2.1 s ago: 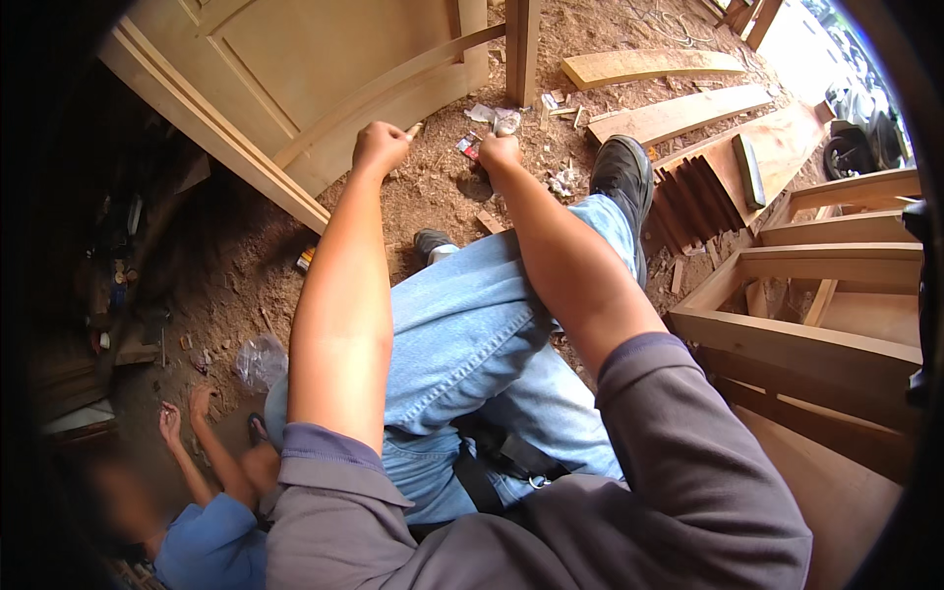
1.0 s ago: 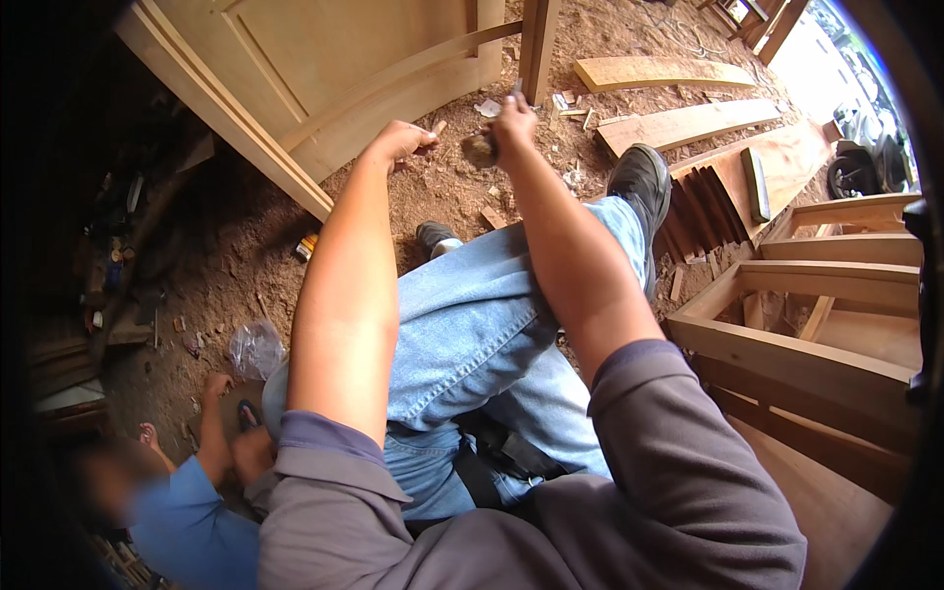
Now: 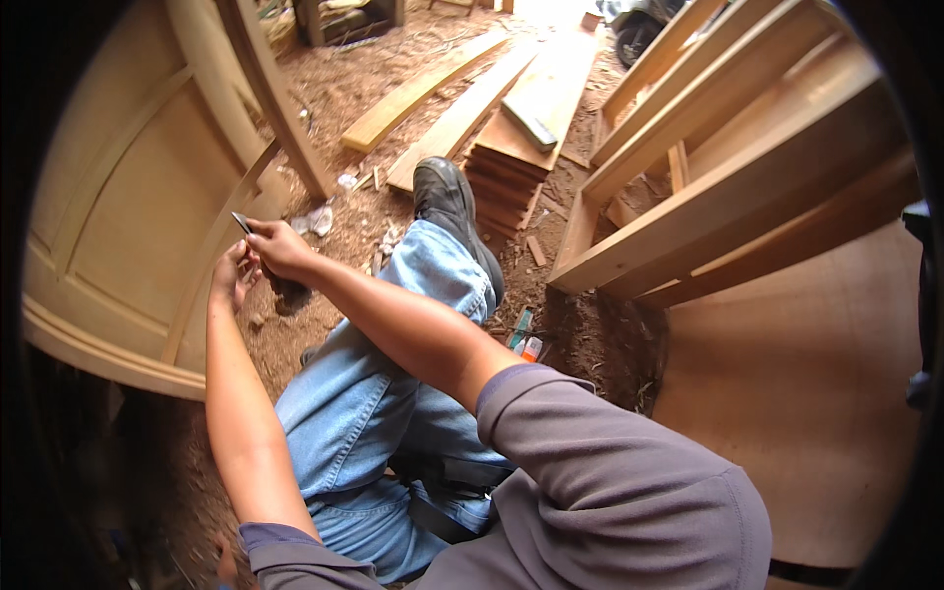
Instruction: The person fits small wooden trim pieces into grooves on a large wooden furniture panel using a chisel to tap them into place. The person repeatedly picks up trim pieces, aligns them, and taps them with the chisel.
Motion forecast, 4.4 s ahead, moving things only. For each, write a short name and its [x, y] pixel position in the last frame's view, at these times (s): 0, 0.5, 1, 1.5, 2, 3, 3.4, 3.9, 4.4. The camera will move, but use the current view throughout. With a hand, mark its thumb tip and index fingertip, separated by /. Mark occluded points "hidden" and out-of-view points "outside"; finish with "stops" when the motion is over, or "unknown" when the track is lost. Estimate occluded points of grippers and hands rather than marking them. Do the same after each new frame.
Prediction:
chisel with frayed wooden handle: [267, 255] [481, 287] [524, 382] [520, 367] [580, 320] [537, 354] [547, 295] [532, 303] [542, 308]
small wooden peg: [246, 248] [352, 134] [428, 316] [456, 306] [512, 336] [506, 277] [452, 284] [489, 300] [503, 315]
left hand: [243, 241]/[249, 245] [345, 143]/[351, 158] [418, 319]/[431, 345] [449, 316]/[457, 333] [500, 343]/[497, 356] [506, 291]/[508, 298] [456, 297]/[466, 311] [492, 316]/[478, 313] [499, 318]/[500, 312]
right hand: [258, 237]/[255, 223] [478, 266]/[466, 235] [511, 358]/[488, 318] [511, 363]/[491, 318] [590, 290]/[583, 257] [535, 314]/[524, 288] [549, 261]/[541, 230] [500, 305]/[522, 239] [504, 308]/[522, 242]

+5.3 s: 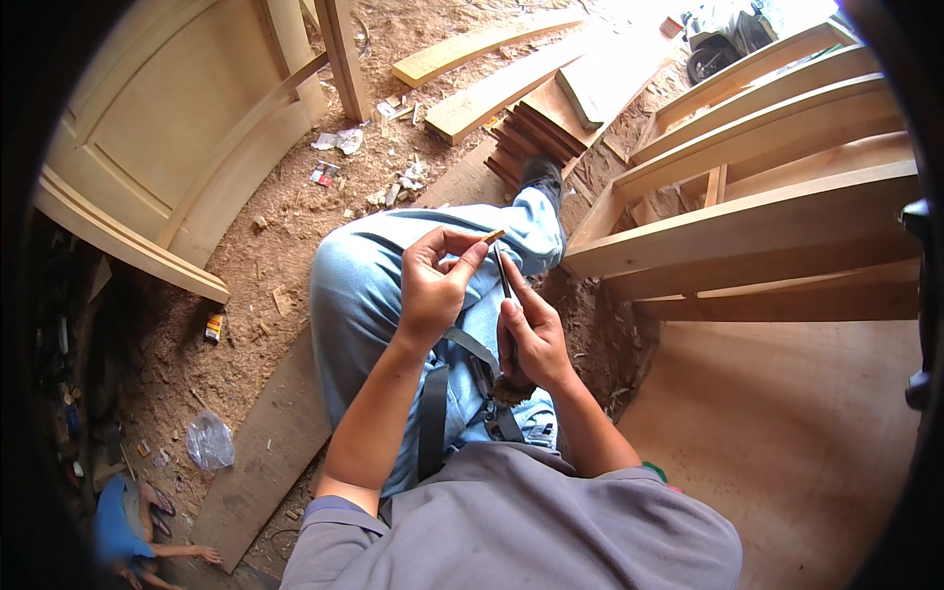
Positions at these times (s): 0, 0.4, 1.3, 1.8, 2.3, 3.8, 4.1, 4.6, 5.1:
chisel with frayed wooden handle: [509, 317] [616, 257] [621, 232] [535, 302] [535, 269] [519, 305] [555, 277] [521, 317] [515, 306]
small wooden peg: [490, 239] [478, 231] [471, 231] [446, 212] [483, 214] [478, 225] [500, 241] [482, 234] [485, 233]
left hand: [482, 245]/[482, 243] [475, 239]/[474, 236] [465, 233]/[464, 231] [439, 225]/[437, 217] [480, 232]/[476, 227] [465, 233]/[470, 232] [488, 249]/[489, 247] [463, 229]/[480, 240] [485, 242]/[485, 253]
right hand: [505, 305]/[503, 263] [636, 227]/[615, 214] [649, 202]/[629, 202] [530, 265]/[529, 233] [563, 222]/[546, 224] [516, 291]/[513, 251] [594, 233]/[573, 219] [515, 300]/[512, 260] [508, 295]/[503, 255]

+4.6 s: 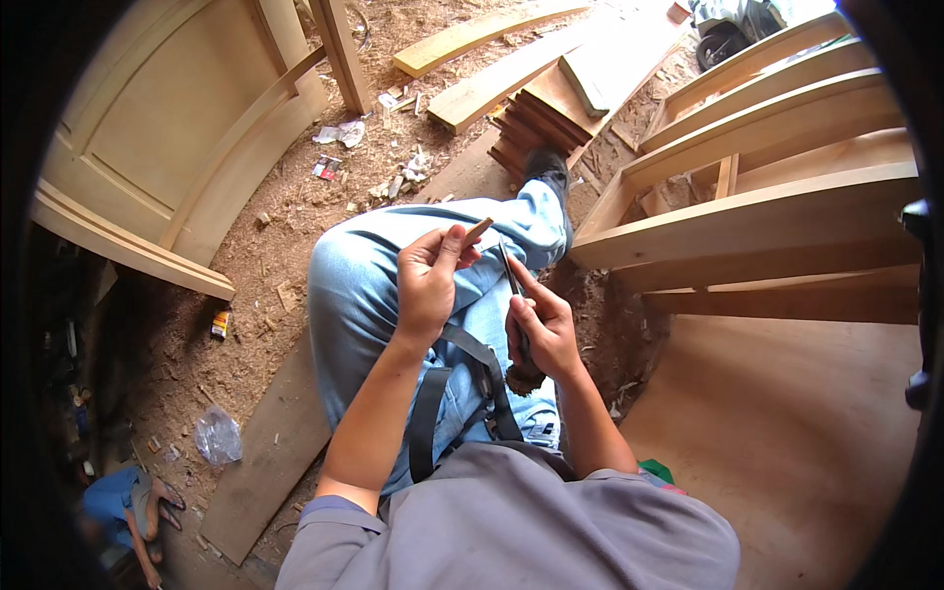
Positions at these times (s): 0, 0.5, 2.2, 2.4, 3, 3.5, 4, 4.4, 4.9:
chisel with frayed wooden handle: [519, 317] [512, 306] [613, 253] [566, 302] [653, 250] [548, 278] [544, 273] [544, 260] [545, 270]
small wooden peg: [476, 232] [480, 230] [504, 269] [478, 238] [500, 256] [517, 267] [512, 264] [502, 261] [503, 265]
left hand: [456, 227]/[475, 238] [480, 240]/[481, 251] [493, 270]/[490, 279] [479, 247]/[482, 262] [492, 268]/[491, 271] [514, 283]/[497, 283] [511, 277]/[489, 280] [499, 270]/[488, 272] [497, 276]/[487, 274]
right hand: [512, 300]/[509, 258] [505, 295]/[500, 253] [613, 234]/[619, 208] [561, 276]/[558, 234] [672, 228]/[656, 230] [522, 273]/[555, 218] [517, 265]/[549, 216] [516, 254]/[548, 205] [518, 260]/[544, 213]

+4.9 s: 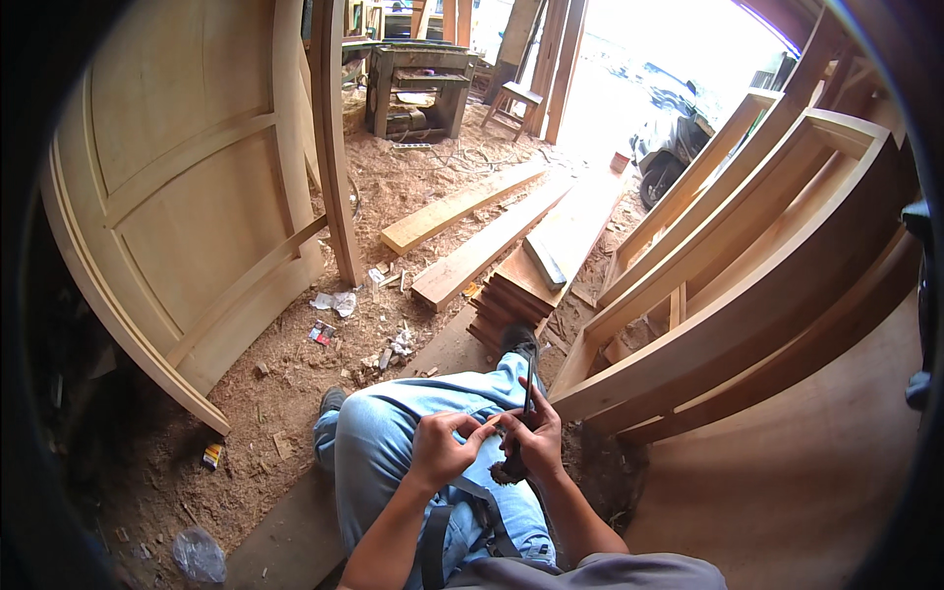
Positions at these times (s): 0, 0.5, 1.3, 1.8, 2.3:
chisel with frayed wooden handle: [525, 422] [536, 423] [553, 443] [579, 449] [578, 455]
small wooden peg: [493, 422] [501, 425] [522, 436] [543, 445] [544, 454]
left hand: [489, 430]/[480, 429] [501, 434]/[487, 431] [523, 445]/[508, 438] [540, 454]/[530, 447] [542, 464]/[533, 457]
right hand: [504, 417]/[521, 379] [514, 421]/[532, 388] [534, 435]/[553, 405] [557, 445]/[582, 406] [559, 447]/[576, 415]

